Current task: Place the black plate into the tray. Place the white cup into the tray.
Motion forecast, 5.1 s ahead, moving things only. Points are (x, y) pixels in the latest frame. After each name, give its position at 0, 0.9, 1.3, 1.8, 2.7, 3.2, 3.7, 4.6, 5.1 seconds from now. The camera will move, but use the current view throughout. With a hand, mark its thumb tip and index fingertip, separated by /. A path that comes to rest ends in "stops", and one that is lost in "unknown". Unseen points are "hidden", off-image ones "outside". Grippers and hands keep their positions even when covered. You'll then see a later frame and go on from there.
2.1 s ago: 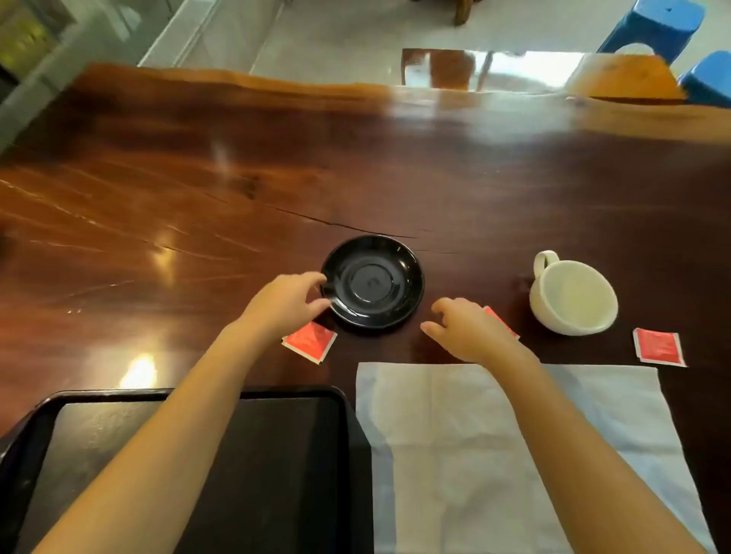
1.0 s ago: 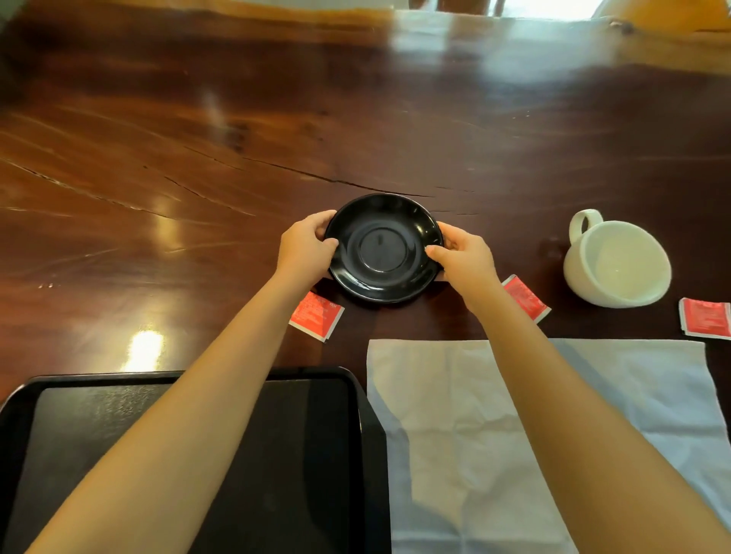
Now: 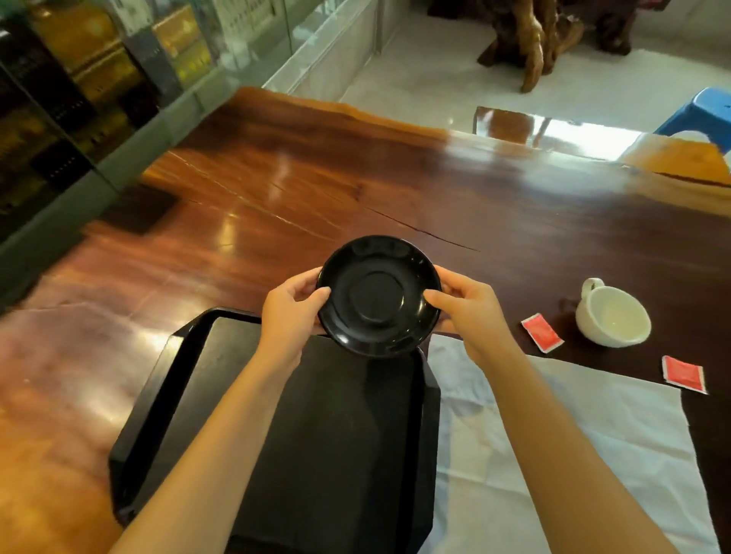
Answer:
black saucer plate: (378, 296) (253, 392) stops
white cup: (613, 316) (613, 316) (613, 316) (613, 316) (613, 316) (613, 316) (603, 315) (583, 328) (470, 359)
left hand: (327, 289)/(329, 265) (205, 405)/(201, 377) (201, 407)/(207, 379) (209, 378)/(219, 360) (501, 408)/(493, 394) (549, 356)/(539, 346) (568, 330)/(568, 303) (560, 349)/(559, 317) (430, 360)/(431, 347)
right hand: (428, 298)/(423, 266) (296, 383)/(297, 361) (290, 387)/(296, 362) (324, 385)/(335, 364) (600, 445)/(599, 426) (639, 390)/(637, 373) (605, 349)/(625, 324) (572, 366)/(603, 312) (469, 411)/(488, 336)

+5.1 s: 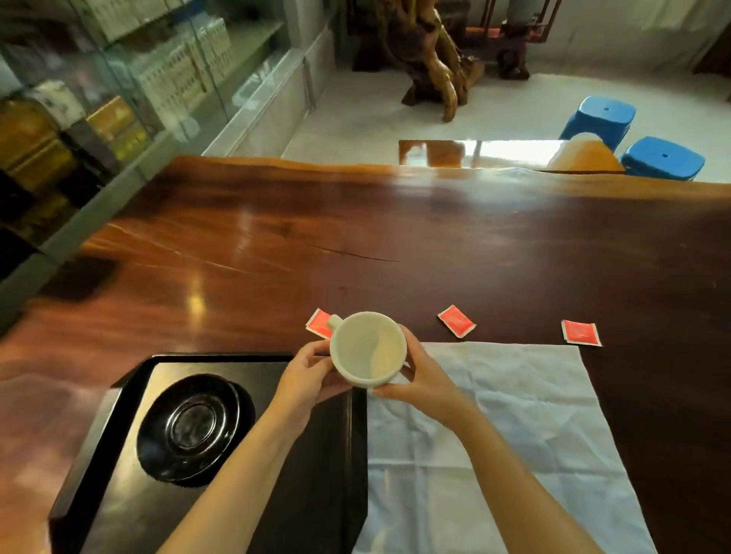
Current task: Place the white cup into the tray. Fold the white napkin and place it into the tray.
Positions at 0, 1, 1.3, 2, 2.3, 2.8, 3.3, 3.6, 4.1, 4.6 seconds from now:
white cup: (368, 348) (177, 437) (173, 428) (185, 419) (184, 419) (185, 422) (175, 424) stops
left hand: (338, 357)/(340, 347) (138, 421)/(135, 415) (135, 423)/(132, 413) (154, 425)/(142, 406) (159, 427)/(141, 405) (159, 438)/(139, 410) (97, 446)/(104, 422) (156, 418)/(171, 409) (357, 480)/(371, 471) outside/(441, 536)
right hand: (369, 392)/(381, 326) (174, 481)/(190, 396) (165, 471)/(181, 397) (177, 460)/(203, 389) (178, 458)/(203, 396) (179, 462)/(205, 399) (206, 451)/(231, 397) (258, 445)/(274, 420) (427, 515)/(433, 496) outside/(568, 542)

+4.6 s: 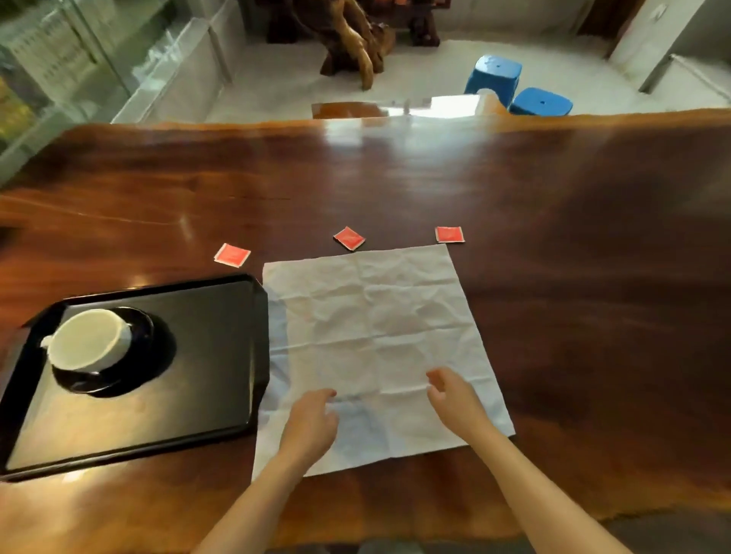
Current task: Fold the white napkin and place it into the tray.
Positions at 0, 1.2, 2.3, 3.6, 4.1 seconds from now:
white cloth napkin: (372, 345) (395, 364) (448, 239) (407, 350) (412, 332)
left hand: (331, 409)/(333, 387) (370, 440)/(372, 415) (375, 164)/(372, 152) (272, 421)/(294, 423) (286, 317)/(291, 318)
right hand: (429, 386)/(427, 371) (499, 397)/(502, 405) (567, 79)/(550, 71) (518, 394)/(534, 392) (542, 314)/(538, 319)

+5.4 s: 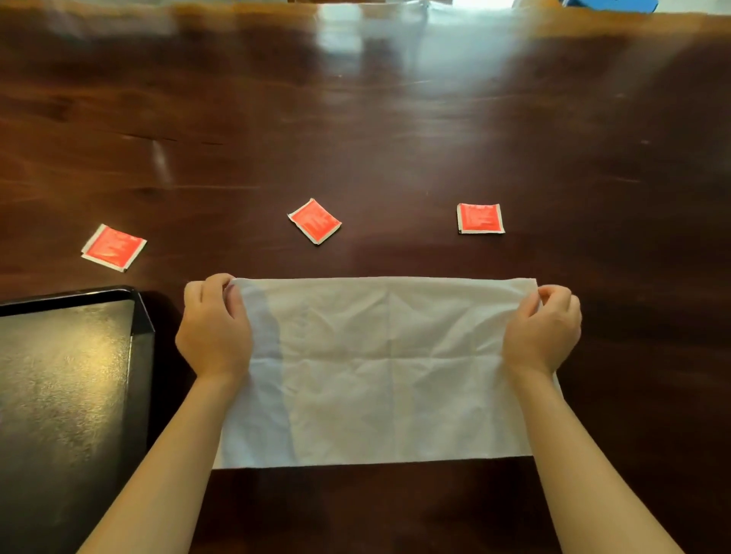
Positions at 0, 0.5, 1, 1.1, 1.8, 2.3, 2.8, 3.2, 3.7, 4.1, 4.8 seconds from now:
white cloth napkin: (386, 368) (383, 365) (384, 364) (385, 365) (390, 381) (389, 384) (393, 362) (385, 321) (381, 323) (377, 326) (385, 326)
left hand: (230, 286)/(225, 280) (298, 342)/(282, 303) (275, 341)/(247, 305) (310, 345)/(289, 306) (285, 474)/(271, 387) (203, 472)/(241, 427) (213, 354)/(216, 340) (225, 278)/(225, 286) (229, 294)/(214, 285) (335, 308)/(317, 271) (302, 313)/(265, 272)
right hand: (541, 291)/(542, 293) (337, 345)/(343, 307) (500, 337)/(513, 297) (496, 334)/(513, 297) (496, 407)/(514, 352) (524, 471)/(511, 404) (558, 363)/(560, 373) (539, 280)/(535, 306) (529, 286)/(548, 280) (356, 320)/(358, 275) (493, 303)/(505, 266)

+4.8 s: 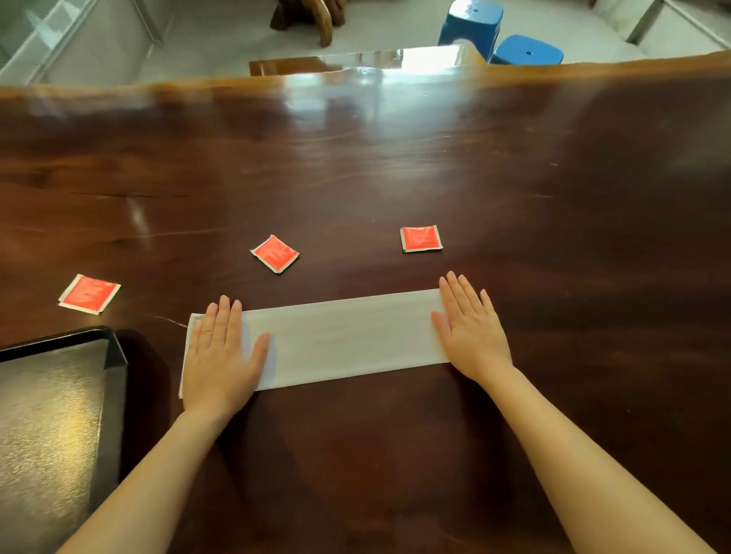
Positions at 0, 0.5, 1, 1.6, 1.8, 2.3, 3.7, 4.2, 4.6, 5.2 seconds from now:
white cloth napkin: (343, 339) (336, 339) (301, 344) (298, 344) (301, 345) (306, 342) (341, 346) (345, 347) (342, 359) (318, 342)
left hand: (265, 334)/(231, 302) (346, 376)/(336, 328) (348, 373)/(334, 334) (324, 364)/(321, 330) (219, 355)/(186, 327) (200, 340)/(197, 331) (352, 372)/(336, 339) (355, 373)/(330, 330) (355, 348)/(314, 316) (317, 337)/(290, 291)
right hand: (436, 309)/(444, 276) (472, 324)/(497, 318) (386, 341)/(385, 327) (366, 356)/(362, 324) (368, 358)/(362, 317) (367, 358)/(361, 317) (331, 327)/(311, 300) (360, 320)/(359, 300) (352, 340)/(352, 330) (290, 320)/(281, 297)

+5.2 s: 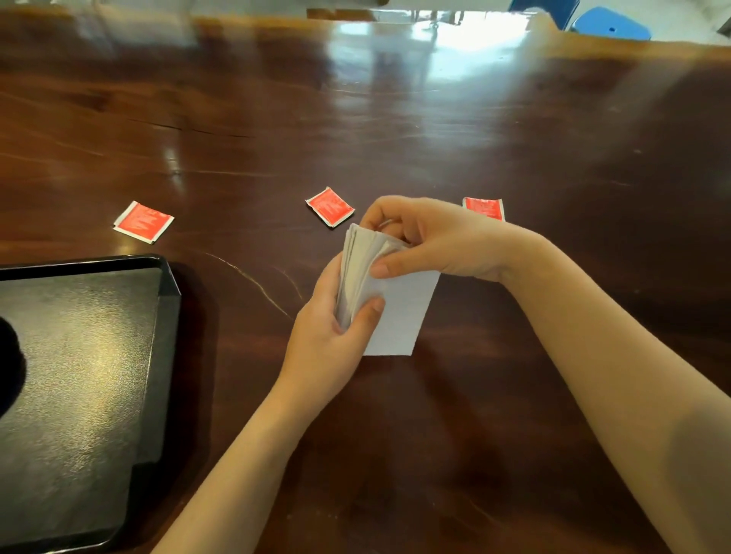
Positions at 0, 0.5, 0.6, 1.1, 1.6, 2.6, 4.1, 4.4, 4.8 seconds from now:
white cloth napkin: (386, 297) (381, 346) (381, 344) (382, 349) (383, 350) (383, 350) (370, 374) (371, 353) (269, 333)
left hand: (393, 289)/(363, 239) (371, 332)/(356, 309) (368, 332)/(343, 298) (360, 332)/(334, 300) (337, 327)/(313, 294) (369, 332)/(354, 287) (337, 361)/(360, 349) (373, 401)/(354, 348) (201, 375)/(198, 309)
right hand: (364, 268)/(354, 243) (384, 312)/(392, 306) (383, 307)/(392, 305) (392, 294)/(390, 301) (433, 282)/(425, 272) (412, 345)/(424, 298) (413, 312)/(422, 357) (432, 297)/(400, 322) (308, 319)/(299, 283)

